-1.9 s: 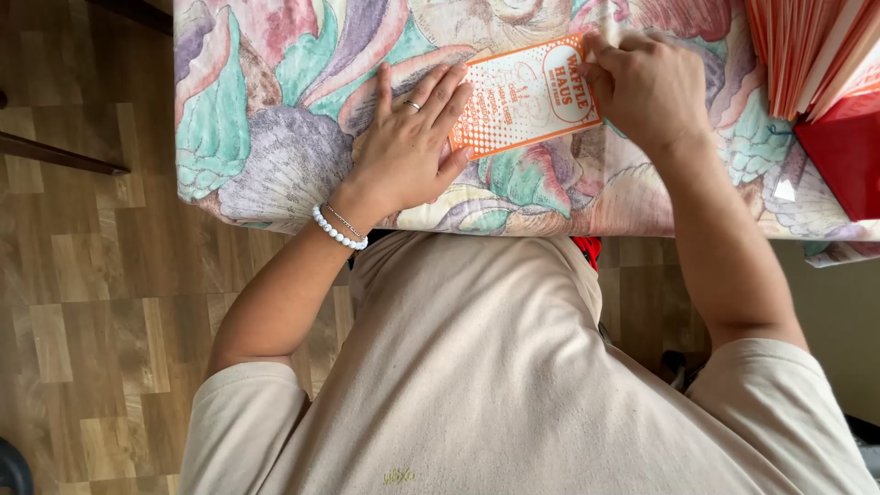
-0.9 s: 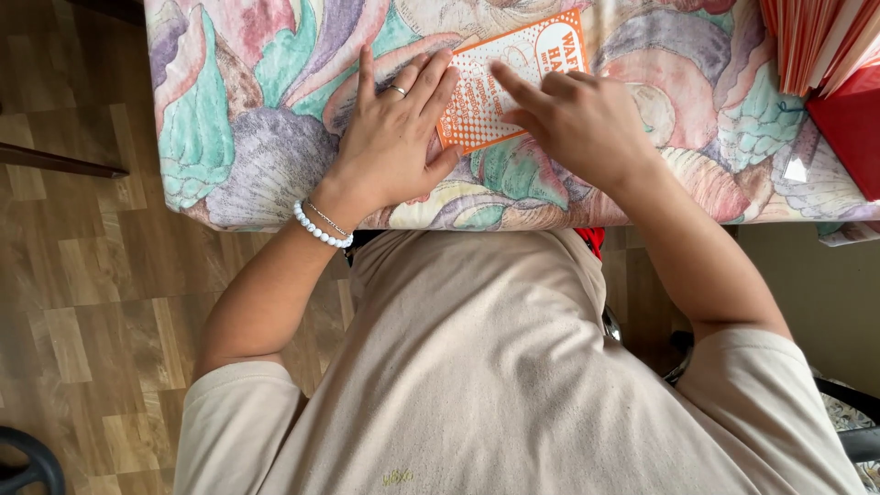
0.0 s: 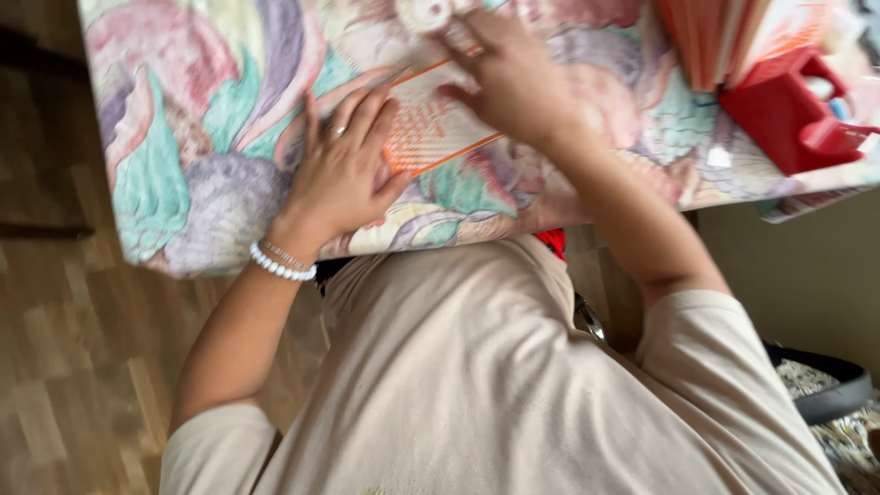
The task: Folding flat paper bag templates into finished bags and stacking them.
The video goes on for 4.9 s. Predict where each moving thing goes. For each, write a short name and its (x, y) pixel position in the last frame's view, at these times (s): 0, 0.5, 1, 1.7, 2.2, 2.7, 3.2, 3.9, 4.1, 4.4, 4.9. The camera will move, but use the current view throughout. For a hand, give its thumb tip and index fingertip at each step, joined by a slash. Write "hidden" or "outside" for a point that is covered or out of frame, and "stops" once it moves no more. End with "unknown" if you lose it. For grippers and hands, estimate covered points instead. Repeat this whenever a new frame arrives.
folded orange and white Waffle Haus paper bag: (447, 113) outside outside outside stops
left hand: (411, 175)/(395, 104) (389, 153)/(329, 57) (318, 8)/outside outside outside outside outside outside outside outside outside
right hand: (442, 91)/(430, 36) outside outside outside outside outside outside outside outside outside outside

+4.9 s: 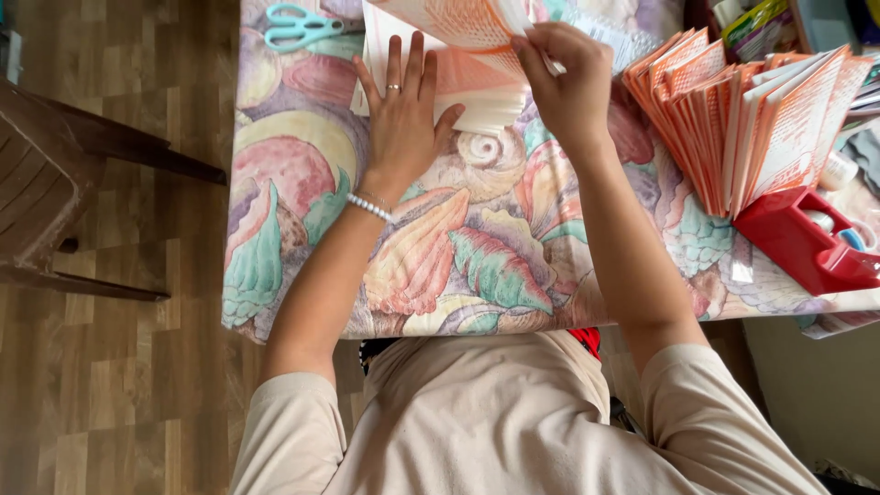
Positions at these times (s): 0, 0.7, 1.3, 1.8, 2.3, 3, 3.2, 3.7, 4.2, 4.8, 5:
bunch of flat printed paper bag templates: (461, 16) (521, 156) (513, 150) (518, 160) (517, 163) (538, 174) (531, 175) (501, 193) (494, 179) stops
left hand: (464, 104)/(431, 52) (470, 176)/(466, 150) (464, 157)/(457, 138) (453, 159)/(431, 133) (445, 165)/(445, 144) (465, 150)/(471, 142) (525, 159)/(545, 155) (442, 198)/(430, 155) (416, 180)/(421, 176) stops
right hand: (517, 36)/(523, 58) (555, 196)/(625, 122) (534, 167)/(567, 155) (556, 156)/(584, 141) (552, 166)/(582, 141) (578, 195)/(752, 125) (531, 186)/(613, 84) (544, 192)/(556, 186) (542, 194)/(561, 180) (540, 192)/(567, 159) (551, 183)/(570, 177)

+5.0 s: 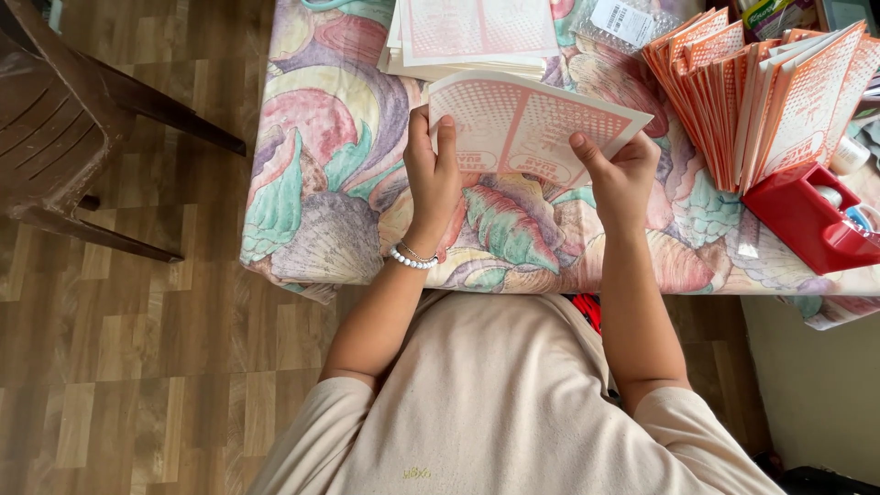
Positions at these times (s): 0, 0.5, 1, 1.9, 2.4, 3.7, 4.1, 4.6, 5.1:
bunch of flat printed paper bag templates: (514, 129) (515, 129) (511, 135) (523, 213) (510, 209) (509, 145) (507, 142) (505, 148) (504, 150)
left hand: (445, 116)/(449, 116) (442, 119)/(445, 136) (450, 136)/(452, 158) (451, 159)/(459, 156) (445, 143)/(461, 135) (423, 131)/(431, 132) (426, 135)/(438, 137) stops
right hand: (568, 135)/(586, 131) (551, 100)/(570, 62) (548, 86)/(551, 90) (520, 151)/(518, 145) (541, 149)/(538, 150) (556, 149)/(588, 120) (564, 141)/(586, 128) (560, 141)/(585, 112) (568, 145)/(593, 119)

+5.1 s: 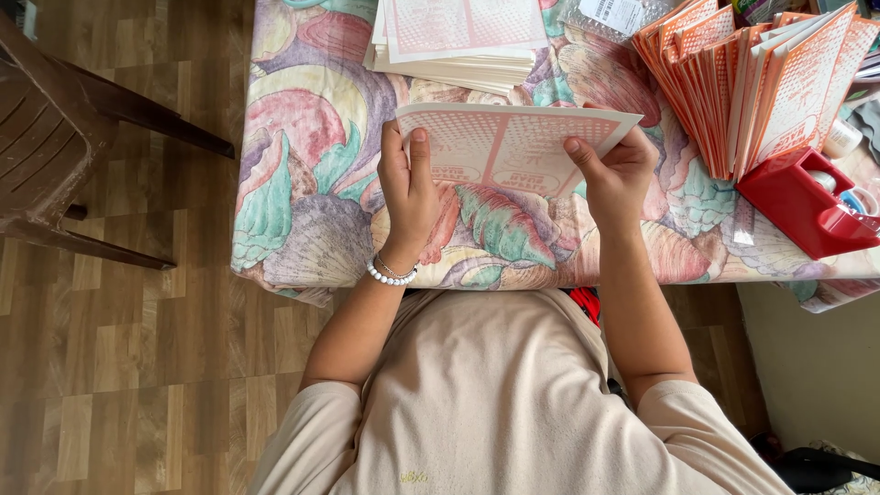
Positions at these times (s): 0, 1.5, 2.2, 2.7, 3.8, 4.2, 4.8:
bunch of flat printed paper bag templates: (496, 147) (515, 207) (518, 200) (518, 204) (518, 208) (517, 206) (517, 200)
left hand: (414, 138)/(425, 139) (435, 150)/(441, 136) (438, 146)/(456, 137) (456, 149)/(458, 151) (448, 150)/(472, 148) (453, 153)/(436, 170) (447, 149)/(447, 159)
right hand: (561, 139)/(586, 112) (530, 129)/(526, 130) (523, 134)/(520, 136) (536, 139)/(544, 159) (519, 159)/(486, 146) (521, 151)/(487, 148) (487, 155)/(480, 155)

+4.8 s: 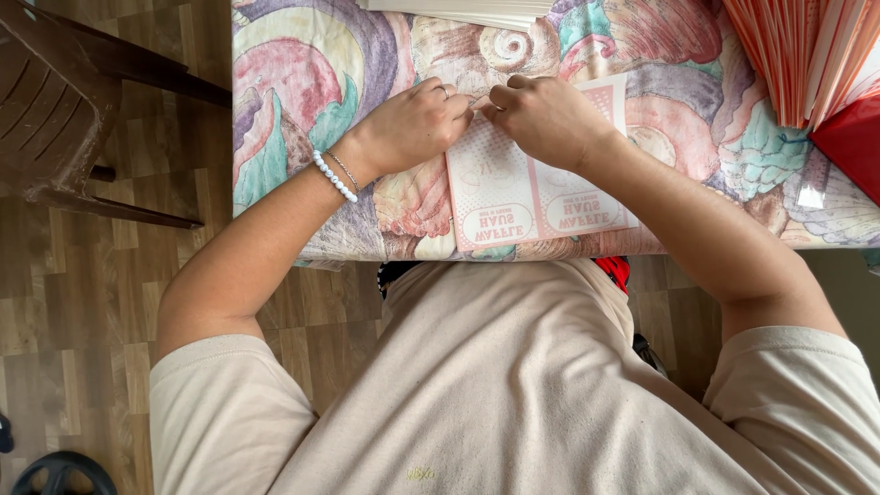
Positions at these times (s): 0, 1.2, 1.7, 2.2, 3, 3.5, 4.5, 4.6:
left hand: (453, 111)/(453, 122) (462, 120)/(457, 121) (461, 116)/(450, 122) (448, 115)/(455, 114) (458, 140)/(472, 111) (477, 152)/(485, 102) (487, 139)/(511, 104) (494, 137)/(494, 139)
right hand: (500, 115)/(491, 114) (494, 118)/(495, 113) (498, 119)/(483, 111) (497, 124)/(486, 115) (507, 119)/(506, 125) (526, 108)/(534, 111) (551, 105)/(559, 119) (552, 103)/(557, 113)

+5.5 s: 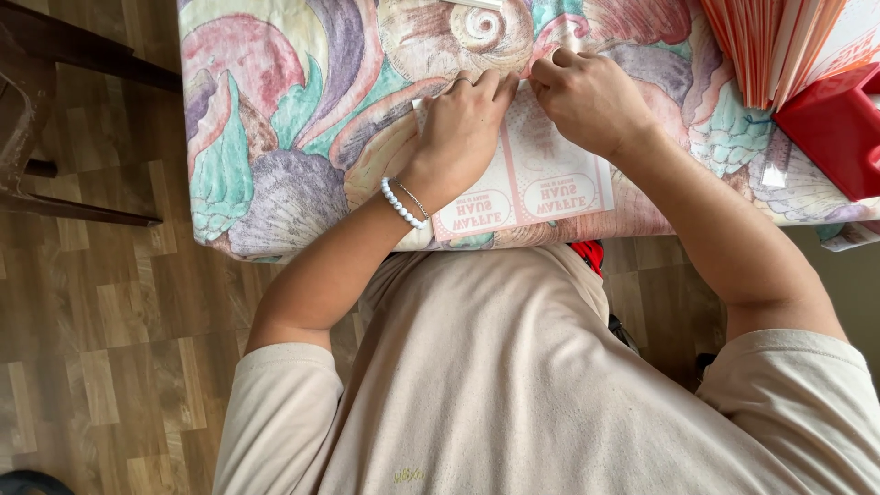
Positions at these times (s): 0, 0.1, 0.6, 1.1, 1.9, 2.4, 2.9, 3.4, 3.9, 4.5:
bunch of flat printed paper bag templates: (510, 155) (509, 156) (511, 154) (512, 154) (512, 156) (504, 156) (542, 114) (495, 80) (499, 92) (495, 100)
left hand: (483, 108)/(513, 77) (484, 111)/(509, 82) (495, 107)/(538, 61) (508, 97)/(526, 80) (507, 106)/(537, 77) (518, 77)/(540, 52) (531, 46)/(523, 46) (416, 99)/(413, 68) (393, 94)/(405, 127) (398, 98)/(410, 134)
right hand: (555, 78)/(555, 95) (546, 81)/(549, 84) (580, 80)/(571, 80) (575, 77)/(574, 89) (591, 76)/(612, 86) (662, 91)/(654, 55) (742, 128)/(772, 37) (559, 82)/(581, 26) (551, 77)/(580, 58) (539, 100)/(613, 13)

